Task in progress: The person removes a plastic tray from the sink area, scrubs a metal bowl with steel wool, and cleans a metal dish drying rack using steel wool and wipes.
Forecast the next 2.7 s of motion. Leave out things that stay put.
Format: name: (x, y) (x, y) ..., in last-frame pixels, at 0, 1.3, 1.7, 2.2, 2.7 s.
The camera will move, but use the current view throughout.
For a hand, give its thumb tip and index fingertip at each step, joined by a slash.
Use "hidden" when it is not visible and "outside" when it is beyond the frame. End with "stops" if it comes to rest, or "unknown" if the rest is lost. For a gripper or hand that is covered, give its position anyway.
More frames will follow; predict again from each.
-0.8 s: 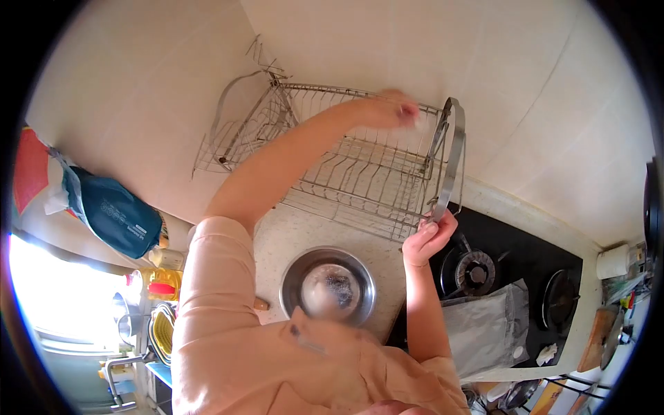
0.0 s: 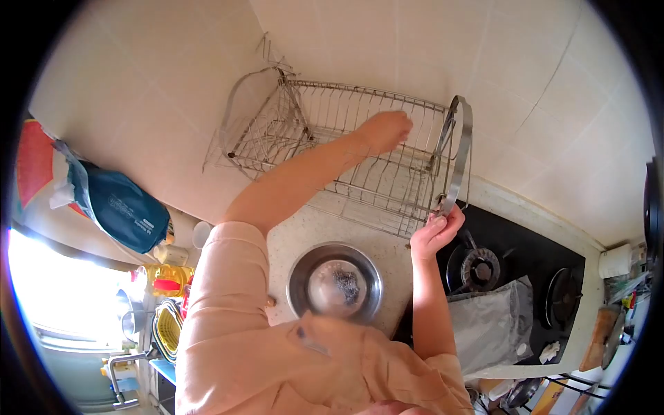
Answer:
white cleaning wipe: (406, 136) (393, 113) (397, 83) (395, 130) (390, 127)
left hand: (403, 139)/(405, 133) (386, 107)/(382, 100) (394, 82)/(393, 76) (386, 138)/(392, 137) (388, 132)/(392, 126)

